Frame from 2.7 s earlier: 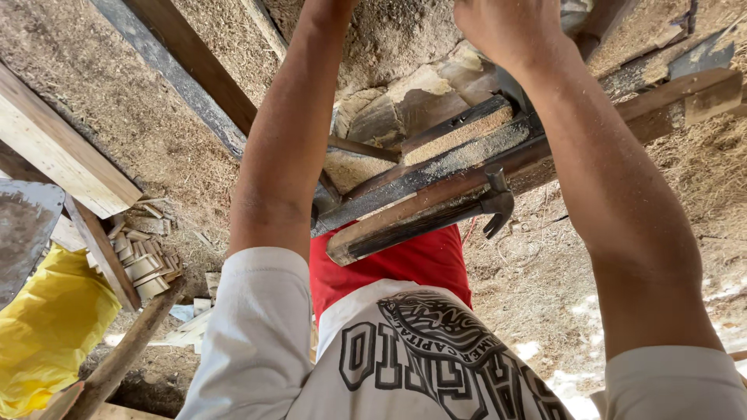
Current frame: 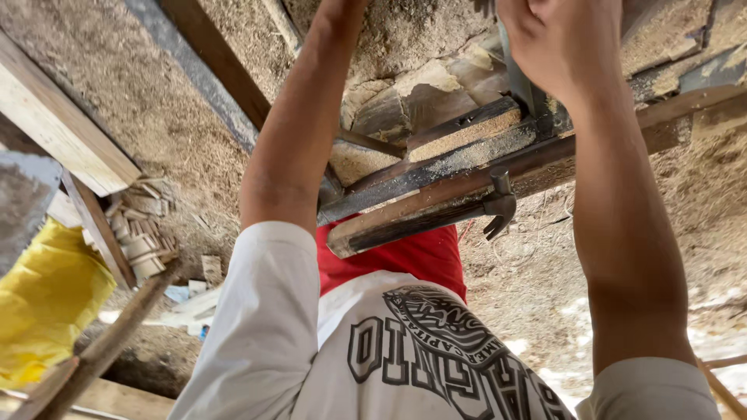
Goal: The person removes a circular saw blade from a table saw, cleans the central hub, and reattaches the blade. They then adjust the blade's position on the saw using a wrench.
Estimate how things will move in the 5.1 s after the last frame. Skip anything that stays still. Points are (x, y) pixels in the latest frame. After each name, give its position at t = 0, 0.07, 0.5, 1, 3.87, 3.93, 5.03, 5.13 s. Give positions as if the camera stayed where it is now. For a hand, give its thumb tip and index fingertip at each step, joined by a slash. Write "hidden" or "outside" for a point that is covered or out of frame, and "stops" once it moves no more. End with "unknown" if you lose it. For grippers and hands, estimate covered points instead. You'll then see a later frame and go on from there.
dark metal arbor nut: hidden hidden (306, 203) (306, 203) hidden hidden outside outside
right hand: outside/(514, 9) (544, 20)/(541, 20) (588, 70)/(583, 80) (592, 64)/(582, 81) (593, 59)/(589, 88) (594, 58)/(590, 89) (598, 49)/(597, 95) (601, 43)/(601, 91)

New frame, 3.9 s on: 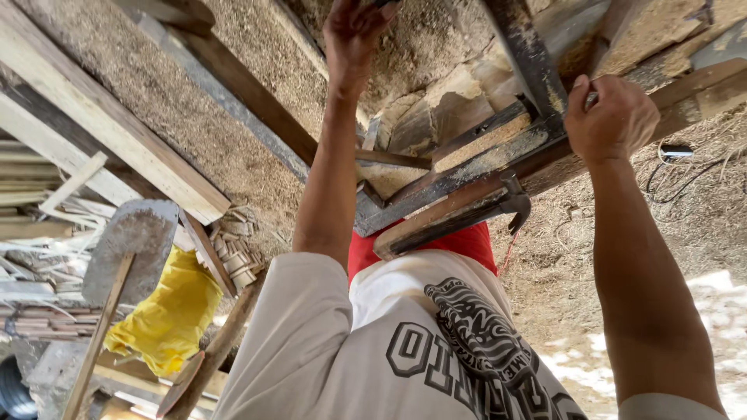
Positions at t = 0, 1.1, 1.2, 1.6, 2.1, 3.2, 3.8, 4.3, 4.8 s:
right hand: (585, 66)/(586, 93) (586, 58)/(593, 98) stops

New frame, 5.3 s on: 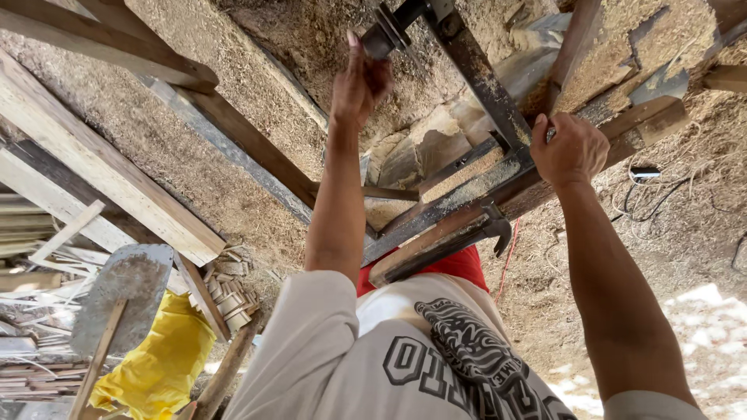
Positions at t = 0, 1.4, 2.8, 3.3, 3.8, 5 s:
claw hammer with dark handle: (456, 243) (456, 243) outside (374, 13) (389, 58) (451, 34)
circular saw blade: (398, 34) (398, 34) (390, 3) (392, 12) (377, 24) (401, 22)
left hand: (353, 22)/(401, 57) (413, 69)/(390, 28) (436, 94)/(405, 43) (440, 97)/(412, 44) (426, 92)/(401, 33) (441, 121)/(434, 63)
right hand: (536, 103)/(547, 132) (500, 203)/(497, 206) (365, 93)/(381, 77) (389, 85)/(408, 58) (374, 219)/(376, 194) (420, 137)/(437, 127)

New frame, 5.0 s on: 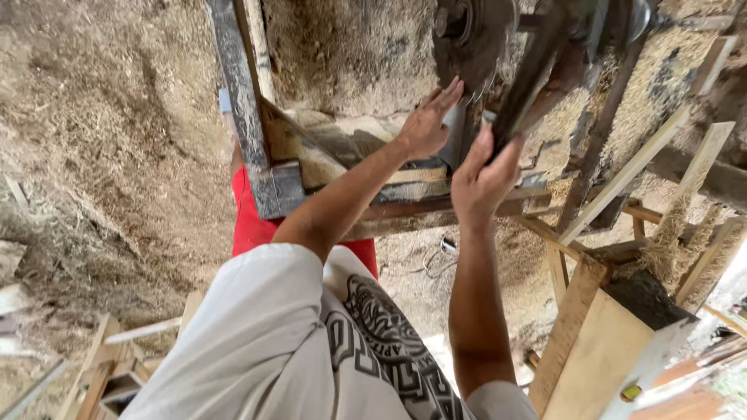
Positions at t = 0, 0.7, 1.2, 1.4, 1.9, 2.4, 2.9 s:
claw hammer with dark handle: (535, 68) (569, 76) (734, 123) (476, 49) (572, 69) (661, 52) (576, 193)
circular saw blade: (472, 29) (473, 25) (472, 26) (471, 25) (472, 21) (471, 24) (468, 60)
left hand: (438, 124)/(466, 78) (450, 132)/(465, 79) (445, 136)/(466, 82) (448, 135)/(466, 83) (451, 138)/(461, 84) (453, 134)/(461, 85) (415, 141)/(423, 115)
right hand: (482, 121)/(481, 123) (505, 122)/(502, 120) (596, 140)/(579, 119) (467, 98)/(473, 120) (517, 108)/(514, 108) (546, 106)/(537, 100) (525, 242)/(513, 236)

